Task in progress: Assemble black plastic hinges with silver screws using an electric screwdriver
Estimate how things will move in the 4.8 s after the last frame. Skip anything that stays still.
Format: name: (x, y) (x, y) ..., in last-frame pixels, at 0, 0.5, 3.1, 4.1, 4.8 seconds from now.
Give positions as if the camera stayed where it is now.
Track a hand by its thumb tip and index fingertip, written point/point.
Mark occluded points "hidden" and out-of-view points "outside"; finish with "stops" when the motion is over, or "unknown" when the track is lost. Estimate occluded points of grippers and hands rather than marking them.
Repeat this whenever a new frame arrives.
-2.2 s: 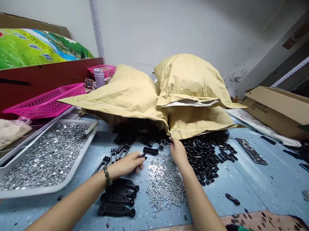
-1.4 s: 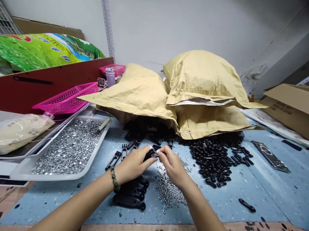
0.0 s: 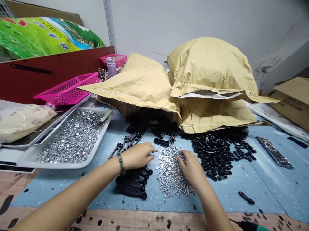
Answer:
bunch of black plastic hinges: (133, 182) (133, 182) (137, 184) (133, 175) (134, 180)
left hand: (154, 158)/(157, 156) (171, 154)/(172, 157) (141, 170)/(141, 174) (178, 161)/(181, 162) (130, 183)/(132, 185)

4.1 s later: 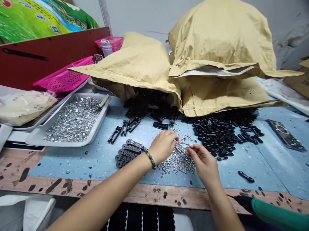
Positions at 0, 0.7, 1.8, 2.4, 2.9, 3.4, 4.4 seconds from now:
green electric screwdriver: (280, 213) (280, 213) (280, 213) (280, 213) outside outside (206, 132)
bunch of black plastic hinges: (130, 154) (131, 158) (132, 159) (138, 157) (137, 155) (135, 154) (139, 158)
left hand: (175, 141)/(178, 142) (126, 159)/(128, 161) (129, 170)/(129, 140) (138, 169)/(136, 142) (138, 168)/(135, 143) (138, 169)/(134, 138) (140, 170)/(138, 140)
right hand: (190, 149)/(189, 147) (137, 156)/(134, 161) (183, 149)/(180, 149) (143, 164)/(141, 164) (137, 166)/(135, 166) outside (154, 124)/(156, 121)

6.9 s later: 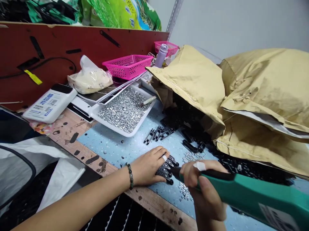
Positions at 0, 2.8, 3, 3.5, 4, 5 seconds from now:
green electric screwdriver: (246, 192) hidden outside stops
sheet of black adhesive pads: (123, 217) (138, 225) (135, 217) outside outside (141, 227)
bunch of black plastic hinges: (166, 168) (163, 162) stops
left hand: (166, 182)/(172, 154) outside outside outside outside (146, 185)/(156, 176)
right hand: (200, 171)/(196, 167) outside outside outside outside (172, 176)/(171, 183)

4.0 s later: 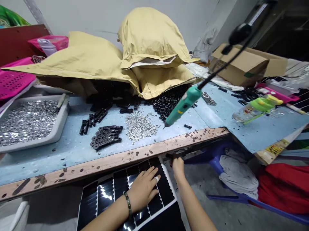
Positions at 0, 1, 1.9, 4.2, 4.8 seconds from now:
sheet of black adhesive pads: (127, 198) (100, 184) (100, 184) (120, 195) (120, 193)
left hand: (156, 190)/(161, 178) (87, 159)/(95, 149) (88, 158)/(95, 148) (132, 195)/(136, 182) (149, 182)/(159, 170)
right hand: (173, 151)/(170, 158) (106, 138)/(111, 143) (99, 144)/(104, 137) (149, 157)/(151, 156) (159, 183)/(162, 174)

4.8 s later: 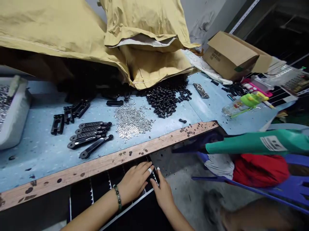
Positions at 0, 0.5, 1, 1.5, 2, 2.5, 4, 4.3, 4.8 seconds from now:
sheet of black adhesive pads: (111, 192) (108, 195) (101, 191) stops
left hand: (143, 180)/(154, 167) (143, 184)/(152, 169) (133, 164)/(147, 175) (74, 165)/(83, 148) (57, 159)/(74, 141) (55, 165)/(74, 142) (63, 151)/(77, 135) (66, 147)/(78, 132) (61, 143)/(78, 128)
right hand: (153, 179)/(156, 169) (155, 171)/(152, 169) (137, 171)/(136, 167) (85, 156)/(76, 146) (82, 130)/(92, 137) (80, 131)/(88, 139) (87, 125)/(93, 133) (85, 125)/(92, 133) (72, 134)/(71, 132)

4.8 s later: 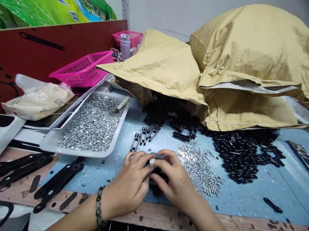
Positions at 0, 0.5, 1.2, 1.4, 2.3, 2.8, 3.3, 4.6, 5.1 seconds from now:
bunch of black plastic hinges: (156, 172) (156, 172) (161, 169) (160, 169) (158, 168) (147, 194) (147, 181) (152, 183) (146, 184)
left hand: (146, 175)/(161, 164) (148, 171)/(158, 159) (152, 170)/(161, 158) (158, 185)/(159, 154) (158, 182)/(156, 154) (144, 173)/(151, 186) (133, 179)/(130, 179) (147, 210)/(151, 184) (142, 230)/(154, 210)
right hand: (157, 171)/(155, 167) (166, 153)/(167, 164) (165, 153)/(170, 158) (172, 167)/(173, 153) (195, 172)/(188, 154) (163, 163)/(159, 165) (154, 158)/(156, 160) (168, 193)/(167, 190) (158, 193)/(159, 193)

